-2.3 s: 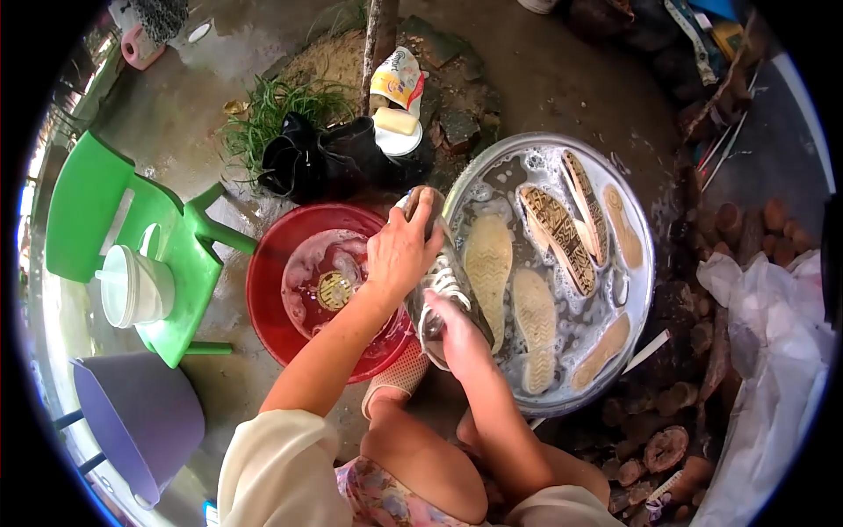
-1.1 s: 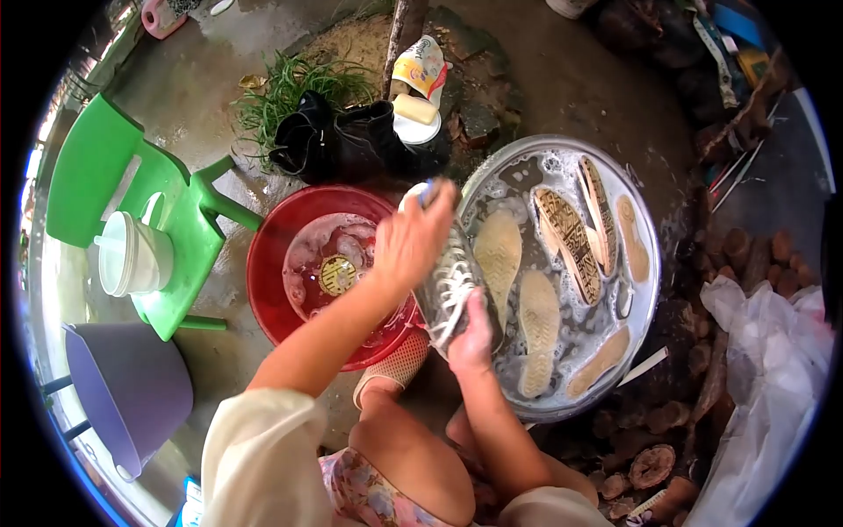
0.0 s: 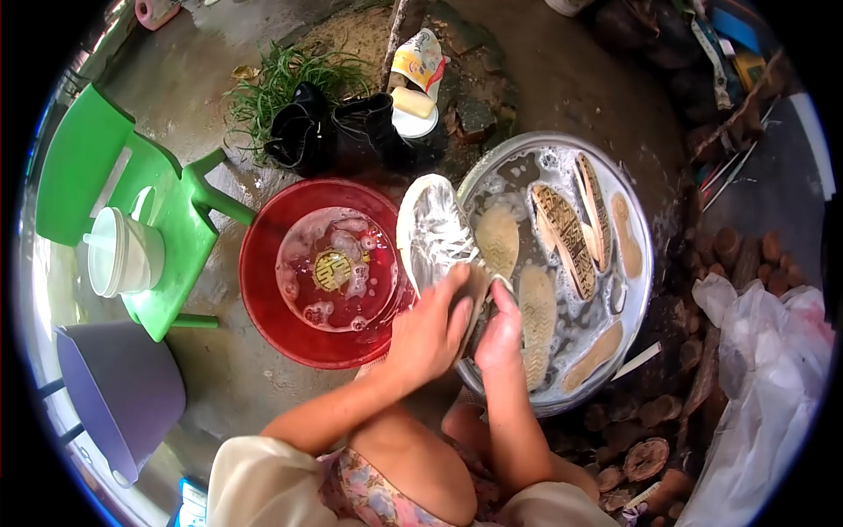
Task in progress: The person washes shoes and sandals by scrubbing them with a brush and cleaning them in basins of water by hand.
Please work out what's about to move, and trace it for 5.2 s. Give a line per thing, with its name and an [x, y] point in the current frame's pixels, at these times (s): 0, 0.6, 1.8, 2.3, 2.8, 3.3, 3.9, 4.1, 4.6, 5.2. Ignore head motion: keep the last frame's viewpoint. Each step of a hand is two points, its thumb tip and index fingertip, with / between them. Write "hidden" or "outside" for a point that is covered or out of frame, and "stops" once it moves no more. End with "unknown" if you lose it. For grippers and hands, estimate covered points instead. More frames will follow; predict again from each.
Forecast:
dark sneaker with white laces and cream sole: [444, 253] [451, 250] [459, 259] [465, 264] [465, 263] [459, 259] [463, 263] [469, 264] [481, 279] [495, 295]
wooden scrub brush with blue bristles: [468, 296] [462, 319] [451, 243] [466, 219] [467, 215] [468, 237] [449, 203] [445, 221] [474, 327] [503, 267]
left hand: [465, 300]/[460, 266] [466, 328]/[476, 296] [460, 281]/[447, 230] [470, 259]/[470, 214] [473, 247]/[475, 210] [471, 269]/[478, 228] [451, 236]/[456, 193] [443, 251]/[429, 212] [478, 349]/[487, 316] [503, 294]/[526, 253]
right hand: [496, 280]/[472, 267] [504, 277]/[481, 265] [503, 277]/[472, 259] [498, 279]/[467, 262] [499, 276]/[471, 261] [515, 272]/[473, 255] [513, 274]/[480, 258] [518, 275]/[488, 259] [505, 289]/[475, 294] [512, 308]/[494, 299]

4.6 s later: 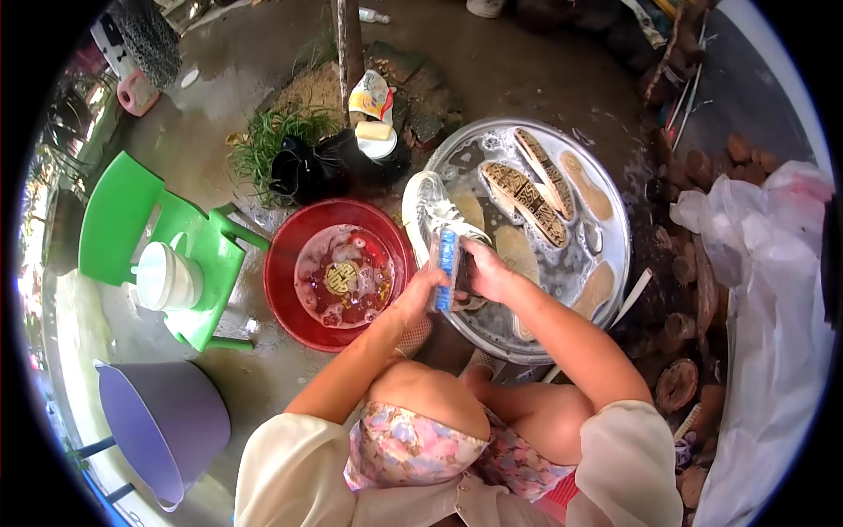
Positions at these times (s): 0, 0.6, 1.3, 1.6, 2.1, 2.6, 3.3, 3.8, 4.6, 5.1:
dark sneaker with white laces and cream sole: [439, 232] [457, 245] [456, 214] [456, 227] [457, 219] [455, 219] [463, 192] [450, 202] [453, 192] [458, 190]
wooden scrub brush with blue bristles: [444, 270] [432, 203] [473, 232] [430, 231] [437, 223] [422, 221] [423, 178] [414, 194] [430, 223] [427, 217]
left hand: [447, 281]/[456, 264] [434, 217]/[452, 194] [471, 258]/[454, 224] [444, 249]/[437, 228] [438, 244]/[427, 221] [429, 243]/[424, 223] [442, 209]/[434, 183] [423, 214]/[411, 199] [423, 247]/[425, 215] [423, 241]/[423, 234]
right hand: [458, 234]/[438, 245] [473, 252]/[459, 250] [487, 227]/[467, 233] [511, 221]/[503, 208] [483, 233]/[479, 218] [485, 234]/[491, 218] [482, 201]/[482, 188] [455, 220]/[449, 216] [440, 198]/[437, 198] [436, 214]/[435, 202]

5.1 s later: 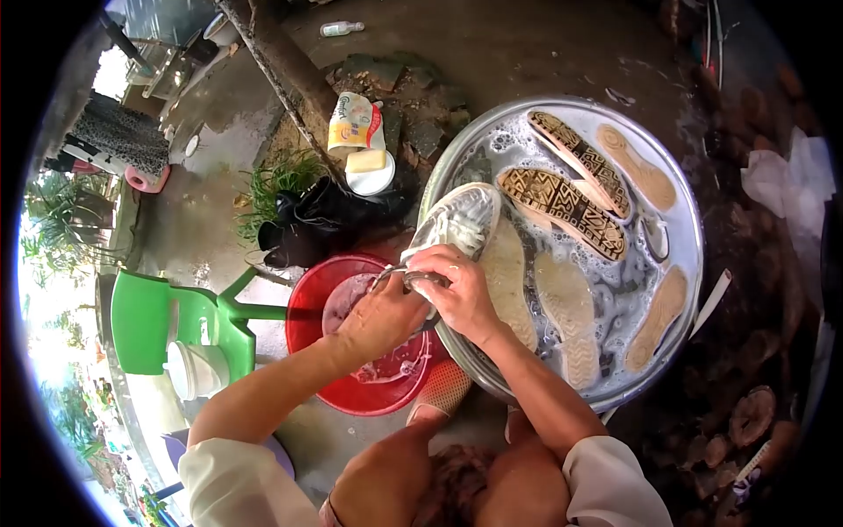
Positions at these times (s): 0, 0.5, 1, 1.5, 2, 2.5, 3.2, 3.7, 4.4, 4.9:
dark sneaker with white laces and cream sole: [445, 242] [482, 262] [489, 235] [491, 256] [499, 259] [504, 265] [503, 268] [508, 273] [515, 280] [518, 283]
wooden scrub brush with blue bristles: [419, 281] [457, 312] hidden hidden hidden hidden hidden hidden hidden hidden
left hand: [417, 314]/[418, 303] [459, 325]/[465, 308] [491, 291]/[497, 270] [472, 263]/[485, 252] [502, 297]/[508, 288] [516, 288]/[520, 270] [516, 277]/[516, 247] [526, 279]/[518, 245] [526, 290]/[529, 275] [526, 282]/[530, 269]
right hand: [420, 283]/[415, 270] [444, 284]/[438, 277] [480, 272]/[474, 263] [506, 260]/[522, 245] [522, 259]/[492, 263] [526, 264]/[498, 269] [524, 266]/[504, 266] [527, 265]/[510, 267] [535, 274]/[520, 275] [541, 278]/[526, 276]

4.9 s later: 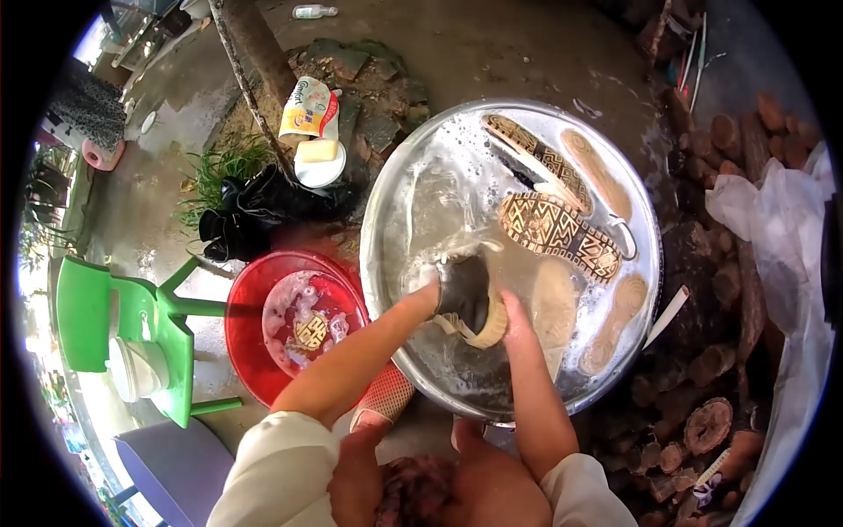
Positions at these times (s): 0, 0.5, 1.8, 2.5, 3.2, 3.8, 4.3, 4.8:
dark sneaker with white laces and cream sole: [469, 290] [471, 290] [462, 281] [472, 279] [479, 293] [472, 283] [471, 272] [473, 256]
wooden scrub brush with blue bristles: hidden hidden hidden [478, 282] [475, 257] [449, 275] [436, 252] [452, 258]
left hand: [478, 290]/[482, 276] [452, 291]/[455, 292] [438, 241]/[429, 217] [484, 295]/[481, 255] [482, 281]/[486, 243] [452, 306]/[433, 246] [445, 283]/[418, 223] [458, 289]/[431, 229]
right hand: [493, 286]/[477, 283] [495, 276]/[476, 276] [492, 283]/[471, 284] [484, 278]/[455, 277] [489, 290]/[464, 286] [490, 279]/[476, 280] [502, 305]/[495, 299] [496, 287]/[493, 285]

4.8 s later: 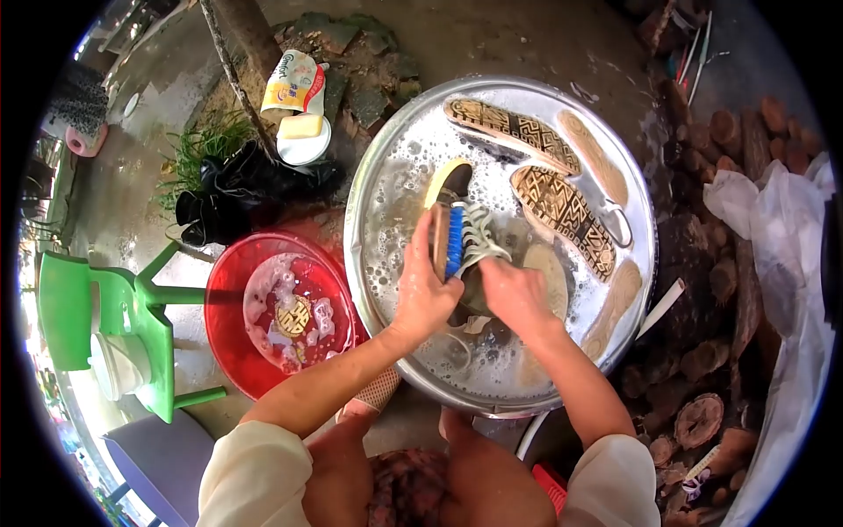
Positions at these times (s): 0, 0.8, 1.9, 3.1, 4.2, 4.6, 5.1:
dark sneaker with white laces and cream sole: [468, 240] [453, 263] [470, 236] [464, 242] [466, 240] [471, 256] [477, 259]
wooden scrub brush with blue bristles: [447, 242] [496, 277] [485, 280] [492, 272] [484, 256] [456, 203] [464, 210]
left hand: [452, 276]/[424, 211] [484, 317]/[480, 245] [482, 301]/[500, 268] [490, 294]/[504, 266] [491, 280]/[497, 239] [469, 216]/[471, 185] [468, 223]/[476, 193]
right hand: [492, 274]/[488, 271] [497, 268]/[475, 265] [511, 260]/[480, 250] [525, 254]/[480, 239] [527, 248]/[486, 230] [496, 252]/[472, 242] [514, 250]/[479, 235]

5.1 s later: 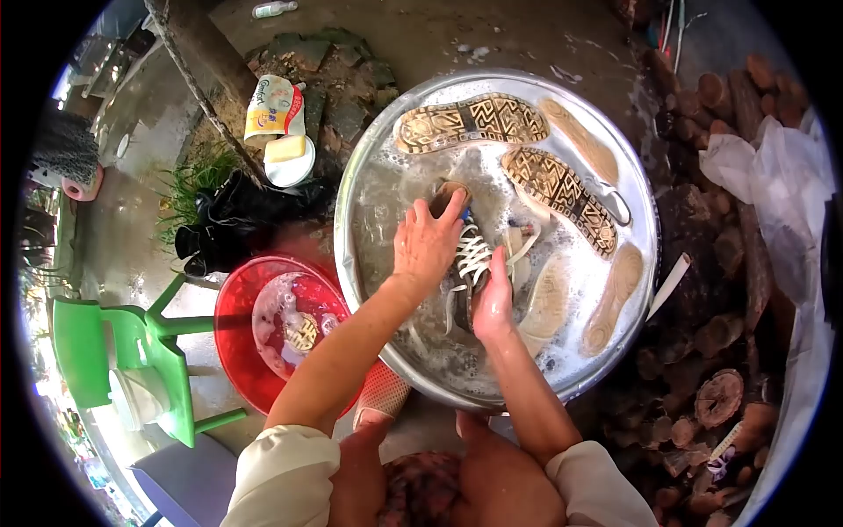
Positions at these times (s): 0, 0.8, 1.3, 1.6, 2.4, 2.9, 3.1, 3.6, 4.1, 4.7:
dark sneaker with white laces and cream sole: [468, 258] [479, 272] [473, 236] [473, 255] [482, 236] [469, 238] [471, 241] [462, 259] [470, 267] [519, 281]
wooden scrub brush with blue bristles: [449, 211] [424, 248] [467, 243] [436, 240] [441, 258] [466, 259] [448, 201] [430, 208] [353, 285] [301, 374]
left hand: [455, 223]/[459, 193] [421, 252]/[408, 219] [473, 267]/[476, 225] [438, 257]/[430, 222] [452, 294]/[448, 229] [468, 285]/[466, 232] [456, 224]/[444, 179] [445, 225]/[437, 183] [342, 269]/[339, 245] [296, 365]/[289, 345]
right hand: [504, 245]/[468, 234] [464, 262]/[459, 259] [499, 242]/[465, 234] [497, 257]/[468, 249] [478, 251]/[468, 238] [487, 249]/[470, 241] [493, 245]/[472, 235] [487, 251]/[464, 246] [463, 250]/[454, 251] [547, 269]/[503, 248]

